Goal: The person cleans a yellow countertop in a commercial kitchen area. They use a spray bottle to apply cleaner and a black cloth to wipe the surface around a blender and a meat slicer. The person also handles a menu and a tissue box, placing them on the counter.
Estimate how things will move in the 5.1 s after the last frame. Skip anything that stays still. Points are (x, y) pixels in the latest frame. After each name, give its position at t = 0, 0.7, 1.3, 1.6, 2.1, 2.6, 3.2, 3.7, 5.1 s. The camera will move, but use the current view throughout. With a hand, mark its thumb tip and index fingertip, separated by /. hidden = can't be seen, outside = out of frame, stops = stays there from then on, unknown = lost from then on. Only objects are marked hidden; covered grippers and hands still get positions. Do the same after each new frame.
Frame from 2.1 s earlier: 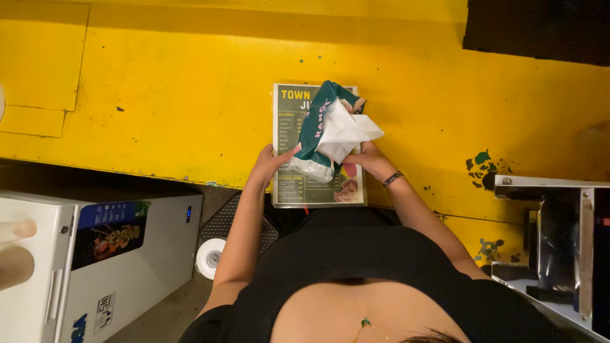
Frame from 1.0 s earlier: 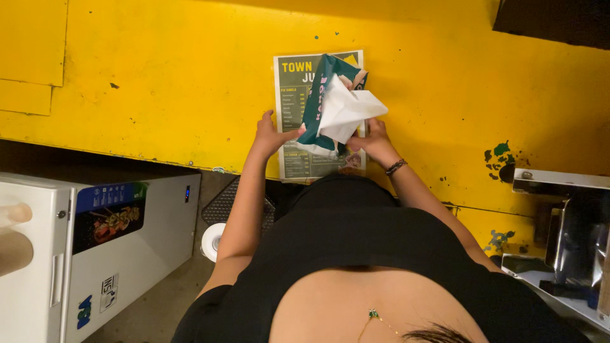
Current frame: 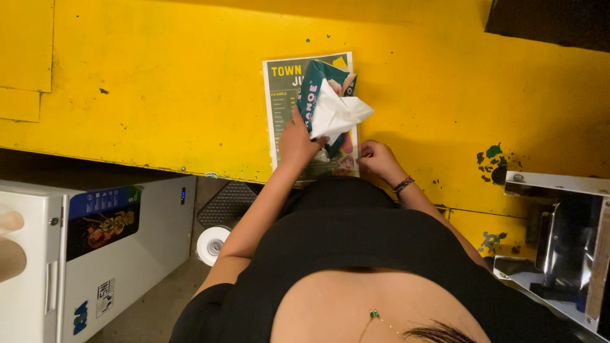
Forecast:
green tissue pack: (328, 105) (308, 88) (321, 85) (325, 85) (328, 85) (327, 89) (324, 97) (336, 96) outside
laminated juice menu: (311, 118) (321, 87) (397, 50) (407, 57) (405, 60) (395, 62) stops
left hand: (324, 140)/(292, 107) (282, 116)/(282, 102) (289, 115)/(290, 100) (292, 116)/(291, 102) (293, 117)/(296, 103) (294, 117)/(297, 104) (298, 121)/(300, 111) (307, 122)/(313, 107) (319, 97)/(313, 87)
right hand: (358, 160)/(357, 153) (376, 135)/(371, 122) (431, 105)/(431, 94) (437, 111)/(439, 101) (440, 110)/(441, 98) (445, 109)/(448, 102) (361, 123)/(361, 113) (352, 121)/(351, 112) outside

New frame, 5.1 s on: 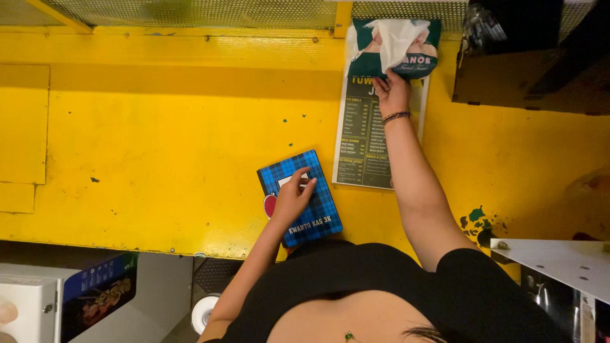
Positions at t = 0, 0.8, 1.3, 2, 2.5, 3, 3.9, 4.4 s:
green tissue pack: (394, 50) (393, 89) stops
left hand: (315, 182)/(309, 169) (322, 198)/(318, 186) (294, 200)/(291, 191) (281, 203)/(257, 197) (278, 204)/(269, 205) (274, 203)/(268, 206) (271, 199)/(270, 205) (267, 194)/(270, 199)
right hand: (391, 69)/(388, 69) (337, 177)/(341, 152) (337, 183)/(334, 165) (341, 194)/(342, 181) (337, 199)/(335, 200) (336, 201)/(336, 204) (339, 197)/(339, 197) (326, 209)/(322, 204)

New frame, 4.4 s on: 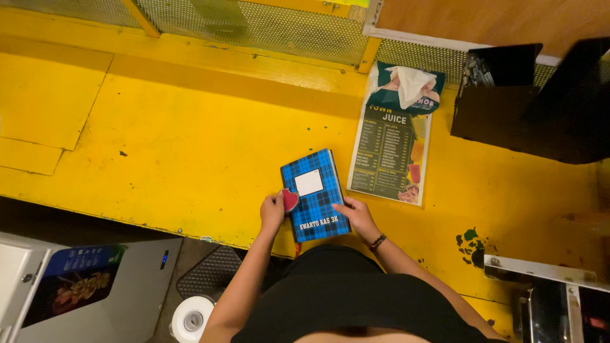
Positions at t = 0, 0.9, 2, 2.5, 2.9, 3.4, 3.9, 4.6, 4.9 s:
blue plaid notebook: (315, 195) (381, 150) (390, 137) (386, 139) stops
red apple-shaped compact mirror: (288, 200) (301, 185) (331, 175) (364, 180) (427, 151) (523, 138) (533, 115) stops
left hand: (281, 192)/(281, 201) (293, 178)/(295, 184) (319, 170)/(323, 173) (352, 177)/(355, 177) (376, 200)/(374, 181) (406, 243)/(409, 249) (404, 238)/(406, 241) (400, 233)/(402, 234) (390, 239)/(396, 237)
right hand: (337, 205)/(332, 203) (406, 161)/(401, 157) (416, 148)/(425, 140) (377, 180)/(382, 168) (435, 169)/(432, 160) (523, 155)/(521, 147) (536, 133)/(530, 125) (550, 131)/(534, 119) (548, 124)/(530, 115)

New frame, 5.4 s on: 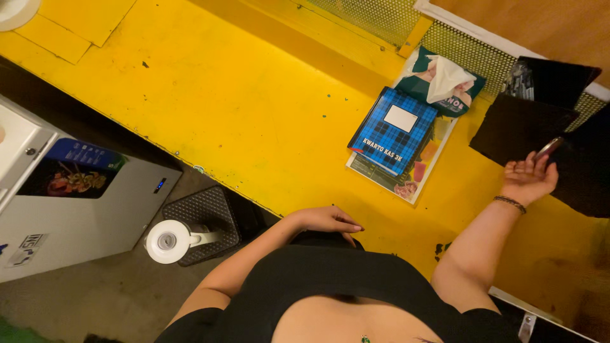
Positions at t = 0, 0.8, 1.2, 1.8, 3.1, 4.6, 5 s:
red apple-shaped compact mirror: (549, 148) (542, 152) (544, 162) hidden hidden hidden hidden
left hand: (356, 229)/(362, 230) (353, 243)/(359, 242) (343, 243)/(351, 241) (185, 226)/(147, 232) (190, 235)/(155, 237) (158, 258)/(120, 260) (150, 254)/(104, 260)
right hand: (564, 158)/(550, 150) (520, 154)/(547, 140) (515, 169)/(523, 160) (431, 166)/(439, 158) (227, 217)/(225, 217) (128, 202)/(122, 202) outside

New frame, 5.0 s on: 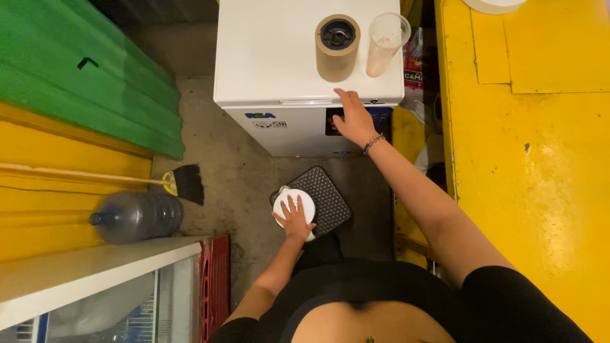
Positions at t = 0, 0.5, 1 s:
left hand: (314, 227)/(297, 193) (307, 224)/(282, 185) (312, 223)/(293, 183)
right hand: (335, 117)/(337, 89) (327, 87)/(335, 44) (325, 75)/(335, 58)

